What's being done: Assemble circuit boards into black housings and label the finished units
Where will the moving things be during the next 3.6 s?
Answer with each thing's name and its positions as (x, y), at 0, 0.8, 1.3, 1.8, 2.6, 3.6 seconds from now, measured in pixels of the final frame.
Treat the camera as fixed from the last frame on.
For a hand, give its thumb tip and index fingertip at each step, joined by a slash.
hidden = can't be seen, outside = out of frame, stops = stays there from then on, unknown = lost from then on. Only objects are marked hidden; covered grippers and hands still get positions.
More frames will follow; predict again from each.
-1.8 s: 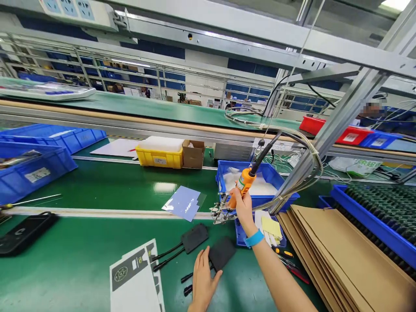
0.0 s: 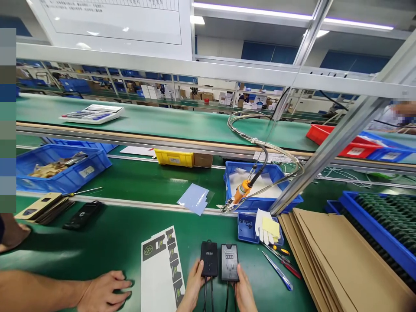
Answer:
white sheet of black labels: (162, 272) (162, 272) (153, 270) (153, 270) (168, 264) (168, 264)
black and green faceplate label: (155, 247) (155, 247) (153, 249) (158, 249) (254, 242) (266, 255)
piece of white backing paper: hidden hidden hidden (162, 276) (175, 211) hidden
right hand: (239, 262)/(229, 261) (213, 261)/(210, 248) unknown

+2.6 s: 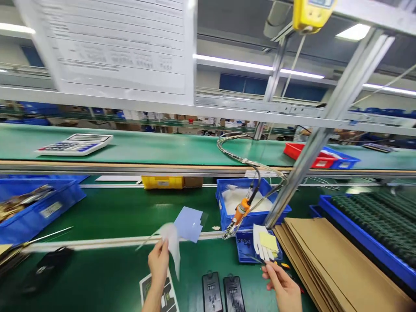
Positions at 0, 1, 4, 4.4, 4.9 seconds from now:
black housing with cables: (234, 294) (238, 295) outside outside outside
black and green faceplate label: (259, 262) (273, 273) hidden hidden hidden
left hand: (173, 237)/(173, 236) outside/(235, 271) outside/(249, 296) outside/(248, 298) outside/(242, 299)
right hand: (265, 268)/(263, 263) (281, 286)/(280, 292) unknown

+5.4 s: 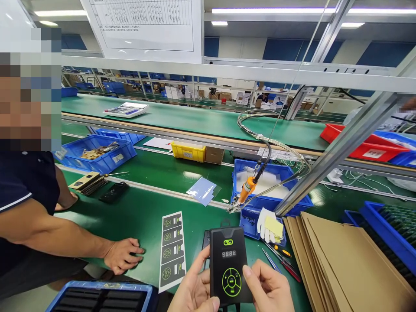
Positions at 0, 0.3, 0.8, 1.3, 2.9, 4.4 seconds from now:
black housing with cables: (229, 265) (229, 266) (224, 262) (219, 257) (229, 247) (229, 247)
white sheet of black labels: (172, 250) (172, 250) (172, 250) (172, 250) (177, 229) (173, 224)
black and green faceplate label: (230, 267) (230, 267) (224, 263) (219, 258) (229, 247) (229, 247)
black and green faceplate label: (172, 271) (172, 271) (172, 271) (172, 271) (184, 250) (246, 240)
left hand: (218, 298)/(215, 244) (219, 297)/(215, 245) (212, 289)/(210, 240) (205, 264)/(207, 239) (173, 206)/(172, 208) unknown
right hand: (245, 265)/(256, 292) (244, 263)/(256, 292) (248, 251)/(251, 264) (234, 302)/(213, 259) (181, 234)/(179, 238) (250, 247)/(251, 249)

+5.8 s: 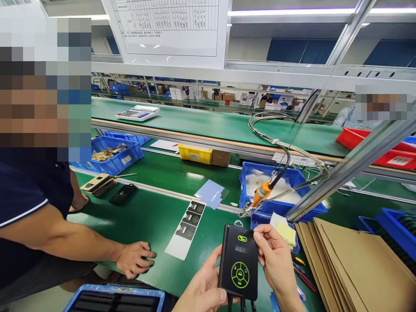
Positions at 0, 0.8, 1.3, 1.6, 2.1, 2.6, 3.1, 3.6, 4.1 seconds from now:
black housing with cables: (240, 262) (241, 268) (240, 269) (239, 269) (238, 269) (235, 266) (232, 262) (222, 247) (223, 249)
black and green faceplate label: (241, 262) (242, 268) (241, 270) (240, 269) (239, 270) (237, 267) (233, 263) (223, 248) (224, 250)
left hand: (231, 294)/(232, 245) (230, 299)/(231, 249) (227, 297)/(231, 248) (226, 296)/(231, 246) (224, 297)/(228, 247) (222, 293)/(226, 247) (216, 261)/(222, 244) (210, 245)/(208, 232) (227, 261)/(216, 233)
right hand: (255, 232)/(254, 233) (256, 236)/(255, 237) (254, 236)/(253, 239) (252, 237)/(252, 241) (251, 238)/(250, 241) (247, 236)/(247, 237) (229, 309)/(225, 228) (254, 294)/outside (231, 253)/(231, 234)

